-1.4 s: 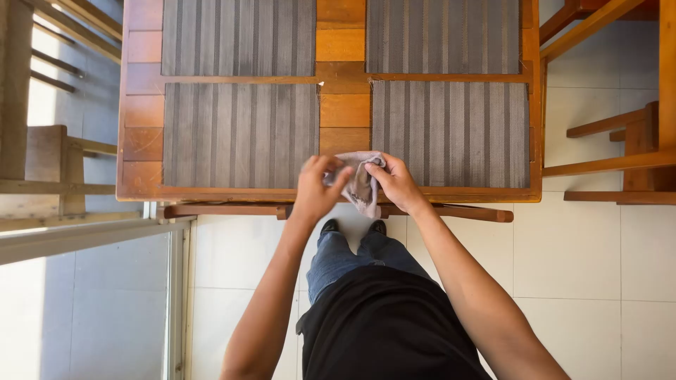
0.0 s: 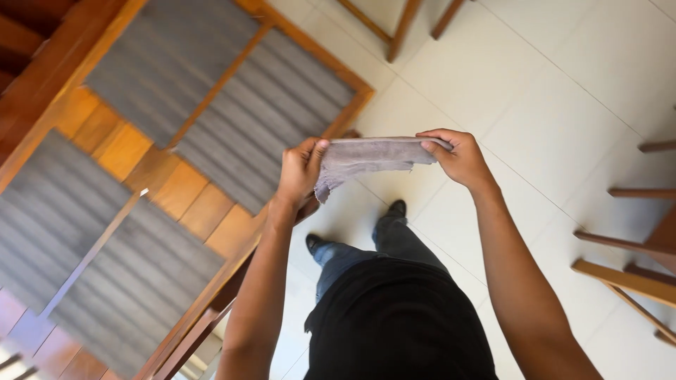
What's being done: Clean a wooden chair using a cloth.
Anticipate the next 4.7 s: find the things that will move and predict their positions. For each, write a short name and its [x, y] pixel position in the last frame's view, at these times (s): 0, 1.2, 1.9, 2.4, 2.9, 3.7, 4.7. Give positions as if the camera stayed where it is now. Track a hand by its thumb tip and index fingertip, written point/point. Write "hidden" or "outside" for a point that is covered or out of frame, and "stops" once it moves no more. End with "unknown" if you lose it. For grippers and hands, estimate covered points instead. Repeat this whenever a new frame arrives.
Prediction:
light purple-grey cloth: [370, 158] outside outside outside outside outside outside
left hand: [327, 141]/[329, 147] outside outside outside outside outside outside
right hand: [423, 143]/[418, 137] outside outside outside outside outside outside

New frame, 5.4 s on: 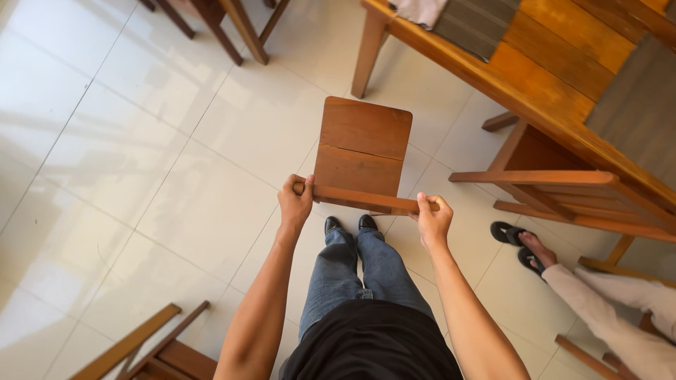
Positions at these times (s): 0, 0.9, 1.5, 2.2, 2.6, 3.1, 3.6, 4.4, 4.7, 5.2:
light purple-grey cloth: [418, 11] [418, 11] [418, 11] [418, 11] [418, 11] outside outside [265, 87] [256, 90] [254, 100]
wooden slat-back chair with cracked seat: [361, 164] [256, 153] [238, 129] [237, 130] [237, 130] [237, 130] [237, 130] [239, 126] [230, 126] [228, 127]
left hand: [311, 175]/[306, 185] [205, 208]/[213, 217] [194, 176]/[201, 182] [272, 48]/[269, 46] outside outside outside [222, 155]/[224, 173] [223, 145]/[213, 185] [216, 152]/[208, 185]
right hand: [421, 193]/[419, 201] [282, 131]/[290, 137] [258, 93]/[270, 96] [328, 16]/[328, 11] outside outside outside [266, 90]/[275, 93] [255, 102]/[258, 95] [259, 108]/[256, 96]

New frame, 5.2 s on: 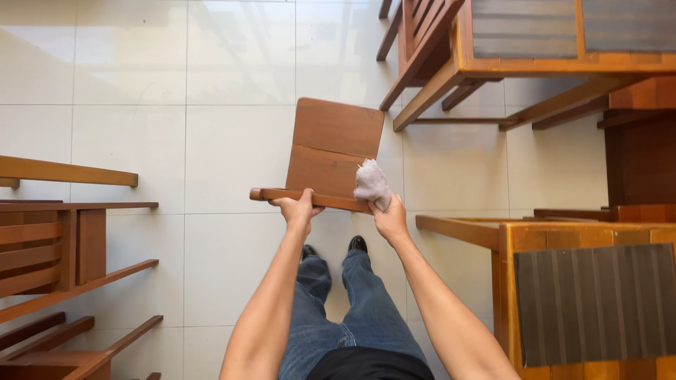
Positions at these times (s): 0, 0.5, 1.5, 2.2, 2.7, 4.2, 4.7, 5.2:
light purple-grey cloth: [372, 184] [315, 203] [278, 168] [305, 156] [310, 156] [279, 159] [280, 153] [262, 154]
wooden slat-back chair with cracked seat: [333, 160] [308, 165] [276, 179] stops
left hand: [309, 191]/[275, 195] [252, 182]/[226, 175] [255, 169]/[268, 159] [282, 155]/[284, 153] [287, 165]/[276, 164] [264, 185]/[255, 179] [270, 178]/[258, 176] [264, 177]/[255, 177]
right hand: [370, 202]/[378, 192] [306, 219]/[316, 217] [273, 190]/[276, 172] [333, 157]/[333, 144] [332, 160]/[329, 144] [276, 177]/[266, 162] [277, 170]/[267, 157] [256, 169]/[247, 155]

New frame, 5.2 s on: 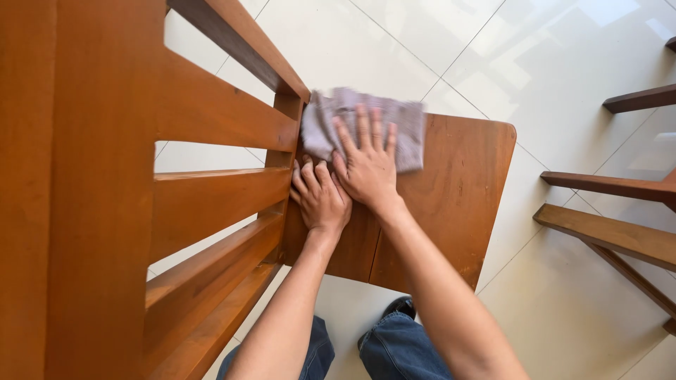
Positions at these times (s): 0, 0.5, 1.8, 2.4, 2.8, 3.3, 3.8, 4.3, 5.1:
light purple-grey cloth: [362, 131] [388, 127] [407, 256] [396, 261] [462, 280] [389, 273] [402, 268] [460, 292] [465, 251]
left hand: [335, 174]/[323, 162] [329, 178]/[326, 159] [321, 266]/[327, 248] [321, 262]/[320, 244] [320, 265]/[323, 246] [263, 297]/[257, 281] [285, 303]/[266, 277] [288, 288]/[270, 269] [386, 249]/[395, 236]
right hand: [333, 151]/[339, 117] [353, 135]/[364, 101] [379, 262]/[397, 237] [360, 263]/[381, 241] [430, 273]/[463, 260] [350, 272]/[365, 249] [372, 269]/[378, 250] [426, 285]/[441, 267] [450, 265]/[476, 246]

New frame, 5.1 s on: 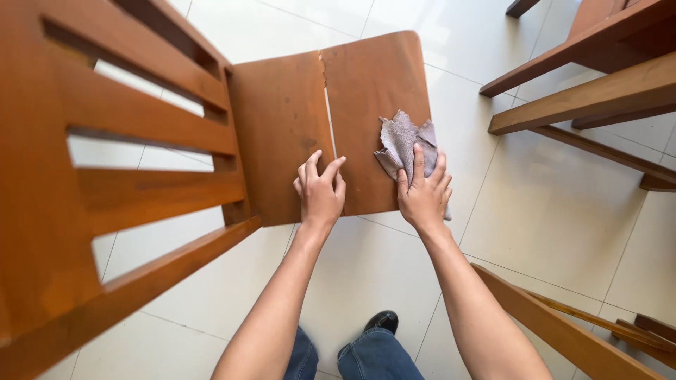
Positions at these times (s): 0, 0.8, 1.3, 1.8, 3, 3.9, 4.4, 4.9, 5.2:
light purple-grey cloth: [410, 153] [413, 82] [410, 79] [406, 85] [381, 178] [241, 244] [205, 219] outside outside
left hand: [339, 176]/[342, 161] [382, 124]/[380, 93] [384, 121]/[381, 91] [383, 119]/[367, 86] [306, 220]/[311, 206] [90, 300]/[57, 253] [52, 320]/[43, 264] [17, 269]/[88, 233] outside
right hand: [402, 171]/[416, 145] [418, 100]/[433, 86] [415, 99]/[431, 80] [403, 113]/[419, 83] [352, 186]/[359, 164] [229, 216]/[222, 206] [206, 229]/[192, 216] outside outside

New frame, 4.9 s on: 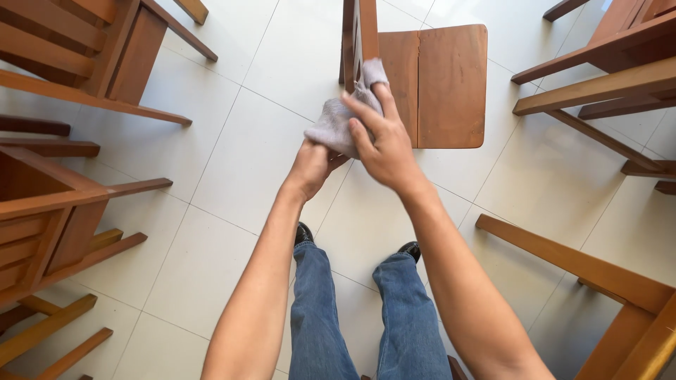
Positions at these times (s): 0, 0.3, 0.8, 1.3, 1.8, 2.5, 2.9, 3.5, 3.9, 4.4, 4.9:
light purple-grey cloth: [346, 114] [360, 110] [373, 98] [367, 56] outside outside outside outside outside [375, 1] [369, 42]
left hand: [331, 130]/[348, 121] [303, 128]/[295, 118] [380, 119]/[363, 96] [372, 74]/[366, 65] outside outside outside [342, 8]/[353, 22] [321, 1]/[312, 6] outside [357, 24]/[380, 33]
right hand: [353, 119]/[340, 103] [356, 124]/[343, 119] [388, 113]/[391, 89] [378, 72]/[386, 43] outside outside outside outside outside outside outside

